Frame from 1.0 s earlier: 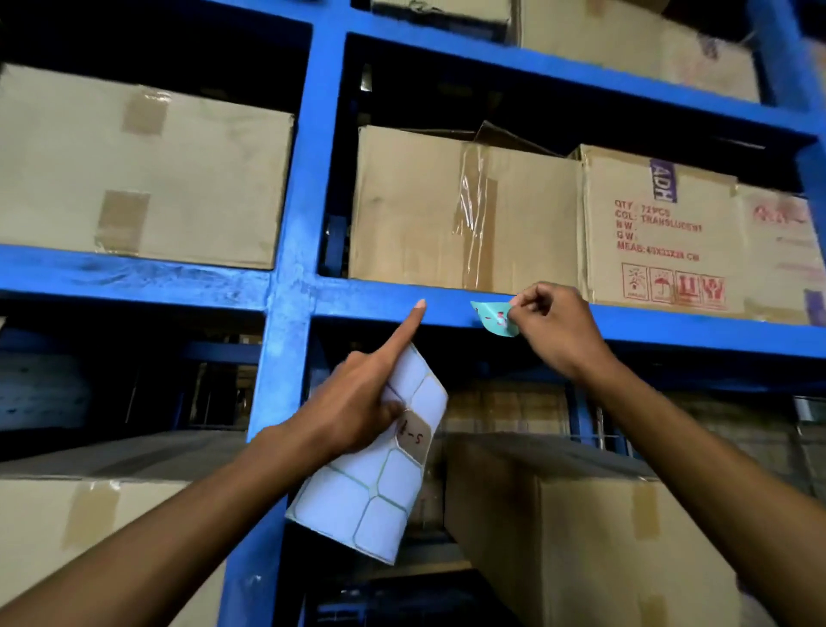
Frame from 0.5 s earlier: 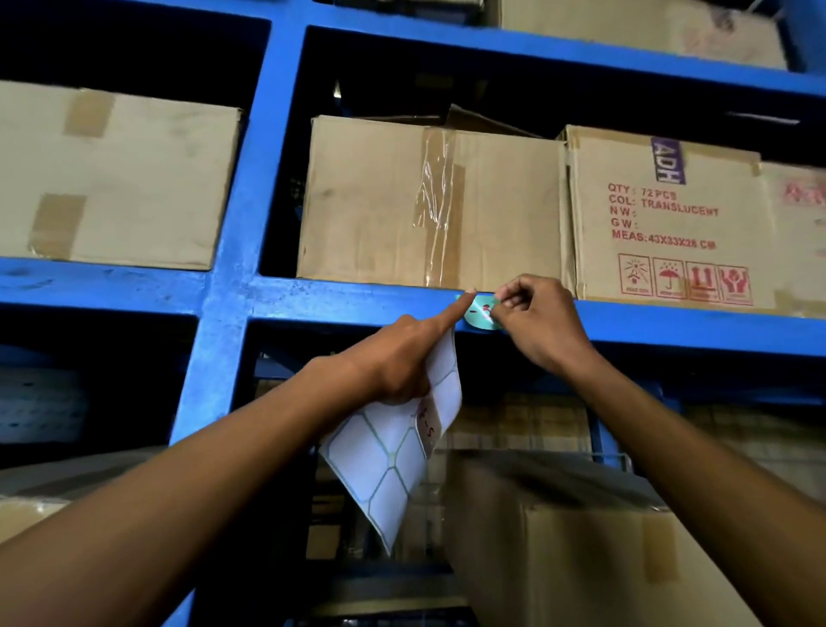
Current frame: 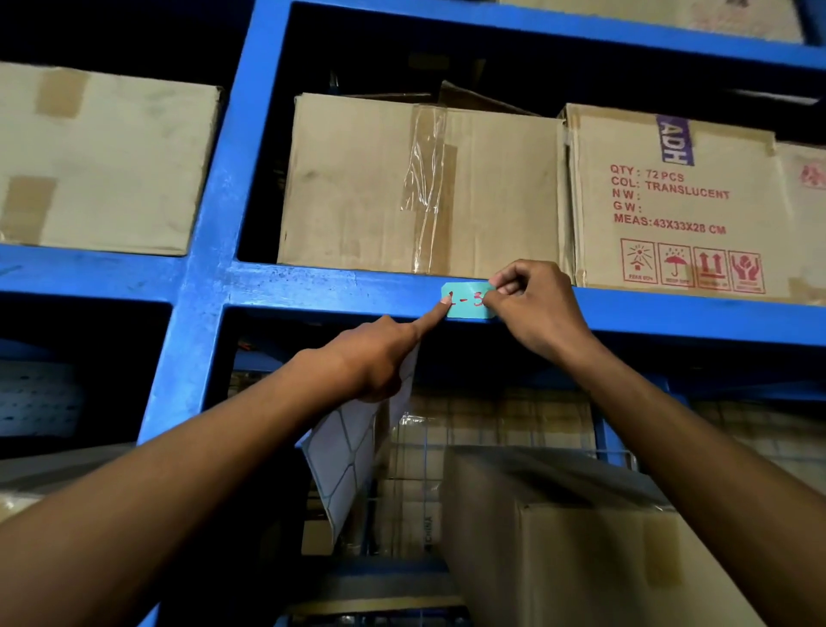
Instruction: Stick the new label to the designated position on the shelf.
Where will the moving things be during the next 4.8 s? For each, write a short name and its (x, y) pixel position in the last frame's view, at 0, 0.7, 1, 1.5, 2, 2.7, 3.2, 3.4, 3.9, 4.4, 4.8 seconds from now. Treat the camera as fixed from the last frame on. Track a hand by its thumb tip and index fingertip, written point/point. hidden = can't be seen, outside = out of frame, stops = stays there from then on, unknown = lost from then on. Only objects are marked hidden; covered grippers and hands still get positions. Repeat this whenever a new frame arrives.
tan label marked L-5: hidden hidden hidden hidden (441, 474) (384, 588) outside outside outside outside outside
white label backing sheet: (355, 440) (345, 422) (347, 422) (347, 457) (391, 509) outside outside outside outside outside outside
left hand: (391, 367)/(452, 290) (384, 354)/(448, 278) (389, 350)/(446, 274) (388, 378)/(452, 294) (404, 437)/(368, 328) (341, 531)/(283, 362) (330, 573)/(313, 394) (343, 602)/(339, 419) outside outside outside
right hand: (483, 293)/(486, 288) (506, 287)/(517, 272) (499, 322)/(484, 278) (527, 358)/(516, 306) (485, 479)/(477, 441) (402, 592)/(396, 529) outside/(391, 527) outside/(400, 613) outside outside outside

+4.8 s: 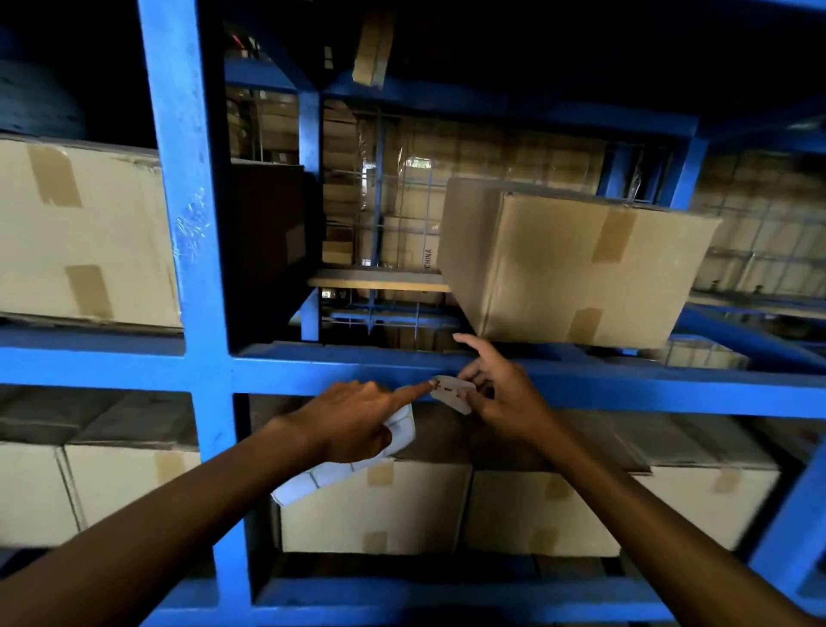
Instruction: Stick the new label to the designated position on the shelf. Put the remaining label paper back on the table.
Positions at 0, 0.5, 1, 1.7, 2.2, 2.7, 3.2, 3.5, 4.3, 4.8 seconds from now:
tan label marked L-5: (454, 393) (452, 393) (452, 388) (455, 388) (457, 387) (456, 386) (455, 387) (452, 384) (374, 416) hidden
white label backing sheet: (351, 460) (347, 462) hidden hidden hidden (280, 421) (269, 456) (271, 490) (275, 618) hidden
left hand: (395, 416)/(435, 361) (400, 411)/(438, 359) (386, 413)/(432, 363) (384, 412)/(433, 365) (385, 408)/(435, 365) (389, 398)/(443, 369) (381, 421)/(435, 386) (380, 421)/(432, 377) (277, 559)/(295, 428) unknown
right hand: (456, 391)/(451, 330) (449, 393)/(446, 338) (451, 384)/(453, 335) (456, 385)/(467, 331) (467, 378)/(482, 332) (456, 379)/(459, 356) (455, 399)/(463, 361) (454, 399)/(462, 359) outside unknown

